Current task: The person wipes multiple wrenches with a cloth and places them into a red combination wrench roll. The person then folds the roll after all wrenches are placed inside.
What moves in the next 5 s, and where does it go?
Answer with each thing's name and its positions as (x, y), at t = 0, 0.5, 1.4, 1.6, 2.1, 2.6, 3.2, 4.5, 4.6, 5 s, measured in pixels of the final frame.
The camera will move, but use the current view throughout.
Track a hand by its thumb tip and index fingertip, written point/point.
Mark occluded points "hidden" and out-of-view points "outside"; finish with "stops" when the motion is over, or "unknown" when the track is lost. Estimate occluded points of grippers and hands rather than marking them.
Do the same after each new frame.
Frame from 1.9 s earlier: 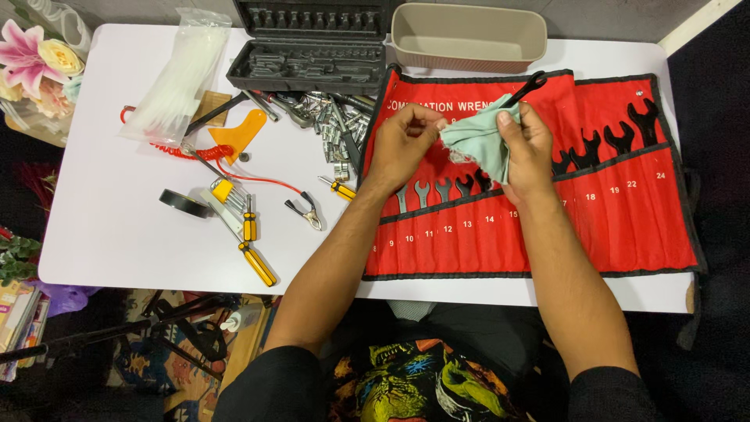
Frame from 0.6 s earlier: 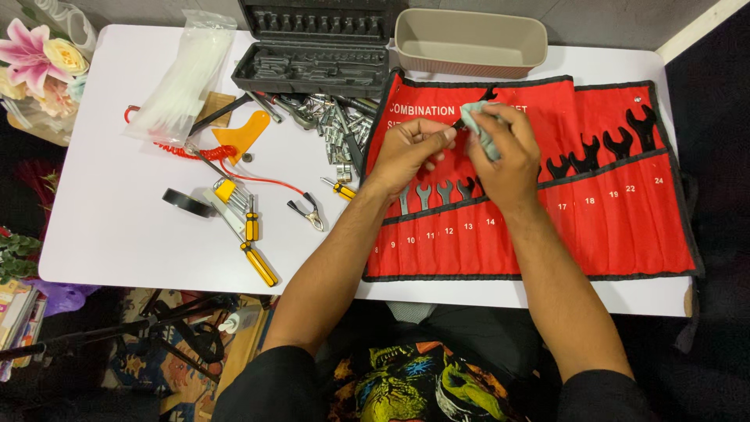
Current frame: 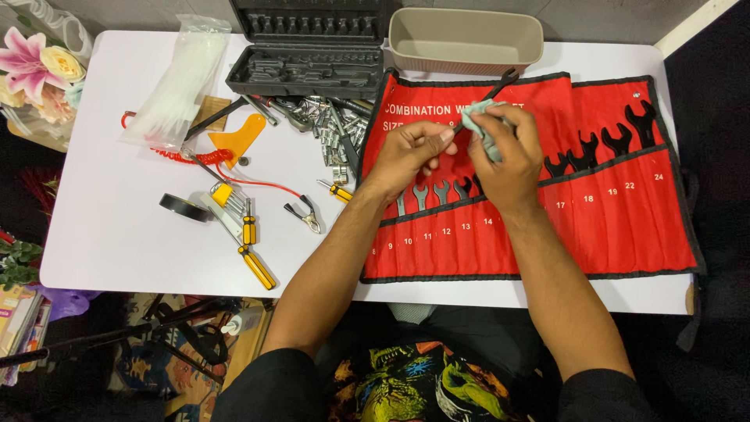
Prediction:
light green cloth: (483, 127) (482, 128) (500, 119) (501, 118) (509, 122) (487, 130) (486, 129) (487, 132) (492, 131) (475, 143)
black combination wrench: (480, 105) (479, 112) (477, 121) (474, 119) (477, 123) (468, 124) (467, 125) (468, 126) (469, 126) (468, 120)
left hand: (447, 135)/(454, 138) (446, 145)/(457, 147) (446, 145)/(454, 150) (445, 143)/(455, 147) (443, 148)/(451, 152) (441, 148)/(450, 149) (438, 150)/(446, 152) (456, 161)/(454, 150) (456, 162)/(454, 150) (450, 157)/(449, 146)
right hand: (477, 135)/(478, 115) (475, 139)/(471, 120) (494, 122)/(497, 103) (497, 120)/(502, 100) (508, 112)/(515, 94) (484, 124)/(488, 107) (483, 121)/(486, 106) (480, 126)/(484, 111) (487, 122)/(491, 106) (467, 141)/(468, 126)

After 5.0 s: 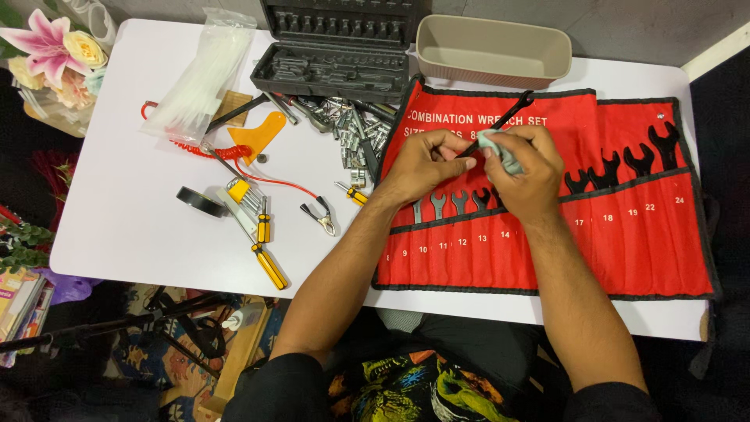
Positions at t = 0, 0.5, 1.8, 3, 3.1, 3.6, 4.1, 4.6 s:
light green cloth: (499, 151) (495, 159) (492, 155) (541, 135) stops
black combination wrench: (493, 128) (494, 127) (495, 128) (493, 106) (485, 87) (407, 148) (407, 176) (409, 181)
left hand: (472, 164)/(471, 153) (474, 166)/(475, 153) (469, 154)/(467, 143) (463, 135)/(467, 128) (457, 125)/(461, 118) (422, 171)/(412, 171) (412, 212)/(396, 133) (416, 212)/(398, 160)
right hand: (491, 149)/(494, 134) (483, 160)/(484, 142) (482, 154)/(485, 137) (549, 121)/(558, 107) (548, 123)/(554, 110) stops

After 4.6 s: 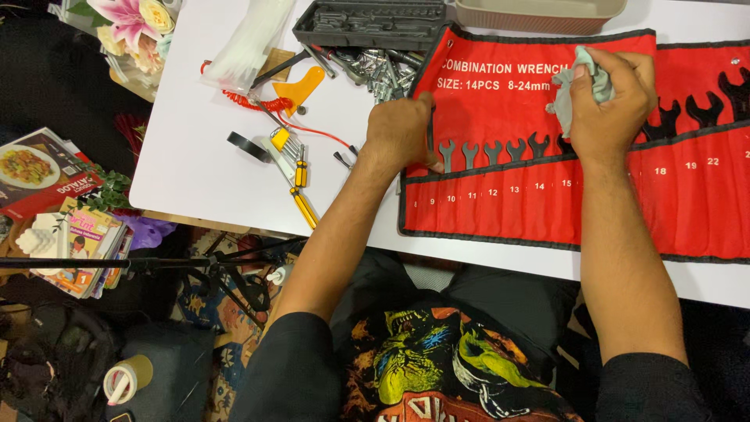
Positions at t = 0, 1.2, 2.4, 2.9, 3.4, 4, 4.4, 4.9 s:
light green cloth: (578, 87) (577, 87) (517, 87) (524, 92) (537, 87) (541, 85) (552, 81) (534, 80)
black combination wrench: (430, 135) (424, 165) stops
small black combination wrench: (280, 67) (306, 64) (499, 91) (497, 99) (494, 107) (484, 75) (487, 56) (512, 74)
left hand: (436, 169)/(421, 115) (290, 80)/(292, 62) (494, 91)/(503, 83) (493, 97)/(503, 87) (493, 101)/(503, 94) (475, 72)/(463, 42) (463, 59)/(454, 63) (491, 86)/(480, 75)
right hand: (584, 78)/(586, 59) (576, 74)/(580, 60) (509, 89)/(512, 71) (515, 89)/(519, 73) (532, 77)/(538, 61) (543, 75)/(549, 57) (545, 74)/(548, 57) (526, 76)/(533, 58)

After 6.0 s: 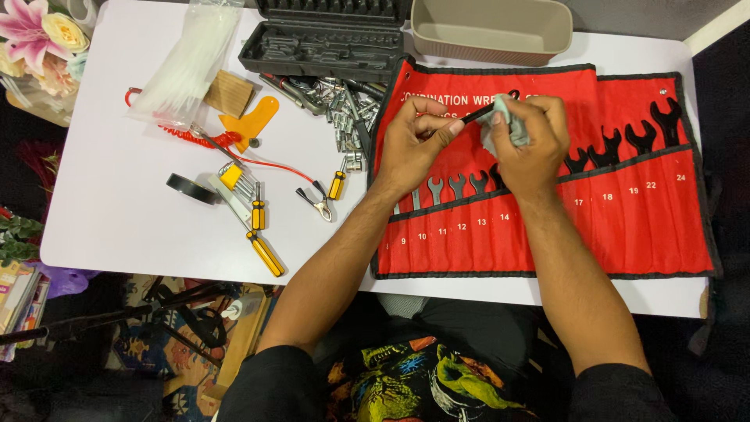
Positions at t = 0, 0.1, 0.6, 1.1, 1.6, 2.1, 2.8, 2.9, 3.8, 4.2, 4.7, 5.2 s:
light green cloth: (503, 124) (486, 131) (506, 123) (516, 118) (494, 129) (511, 123) (486, 137) (483, 139) (511, 127) (496, 133) (486, 138) (500, 131)
right hand: (497, 114)/(503, 101) (475, 128)/(481, 116) (499, 113)/(506, 99) (516, 103)/(525, 90) (481, 127)/(486, 113) (505, 112)/(515, 102) (475, 137)/(482, 122) (472, 138)/(479, 124) (512, 111)/(524, 103) (484, 129)/(493, 118) (472, 139)/(482, 122) (487, 125)/(499, 113)

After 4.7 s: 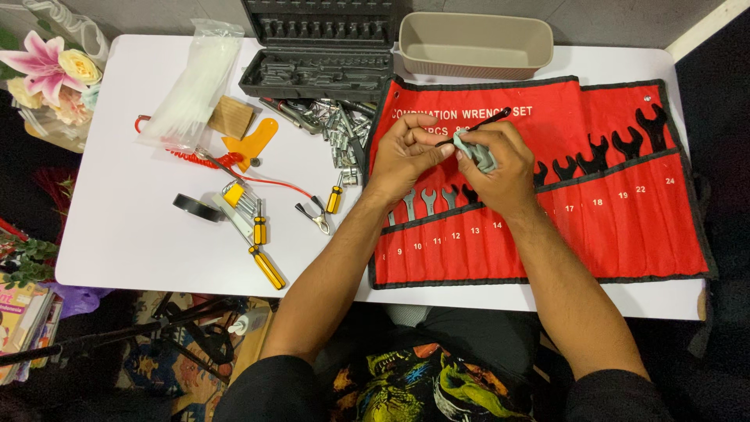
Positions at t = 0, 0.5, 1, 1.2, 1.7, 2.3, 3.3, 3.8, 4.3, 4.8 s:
light green cloth: (473, 149) (486, 142) (494, 140) (481, 144) (495, 137) (505, 132) (495, 133) (495, 132) (477, 139) (464, 152)
left hand: (445, 150)/(436, 124) (444, 150)/(435, 126) (448, 145)/(438, 140) (448, 145)/(438, 140) (438, 135)/(425, 131) (425, 131)/(416, 124) (439, 147)/(447, 138) (442, 148)/(431, 128) stops
right hand: (461, 150)/(469, 134) (474, 136)/(485, 124) (490, 126)/(498, 115) (468, 142)/(474, 129) (495, 122)/(502, 111) (504, 116)/(513, 108) (497, 116)/(503, 104) (492, 122)/(495, 107) (467, 140)/(468, 125) (456, 153)/(455, 138)

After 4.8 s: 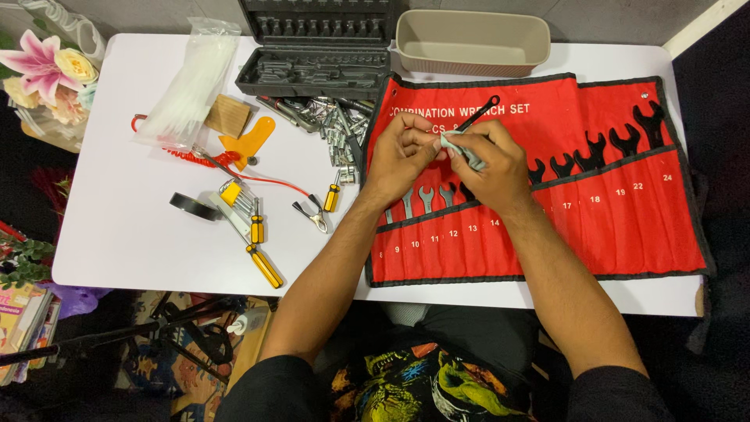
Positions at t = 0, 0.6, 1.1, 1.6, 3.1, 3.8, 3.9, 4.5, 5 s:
light green cloth: (461, 149) (499, 135) (499, 133) (504, 134) (573, 119) (454, 144) (438, 142) (292, 146) (283, 156)
small black combination wrench: (465, 124) (440, 130) (386, 160) (384, 189) (388, 198) stops
red wrench roll: (532, 181) (532, 181) (532, 181) (532, 181) (532, 181) (532, 181) (532, 181) (532, 181) (552, 182)
left hand: (436, 142)/(430, 129) (418, 129)/(409, 117) (396, 120)/(387, 116) (397, 151)/(381, 150) (376, 125)/(381, 112) (434, 150)/(423, 126) (431, 161)/(418, 128) (277, 148)/(256, 125) (379, 228)/(360, 210)
right hand: (453, 151)/(451, 136) (504, 116)/(507, 107) (505, 119)/(506, 106) (510, 118)/(511, 105) (613, 102)/(608, 98) (465, 117)/(474, 103) (447, 118)/(453, 105) (419, 148)/(419, 135) (428, 69)/(411, 44)

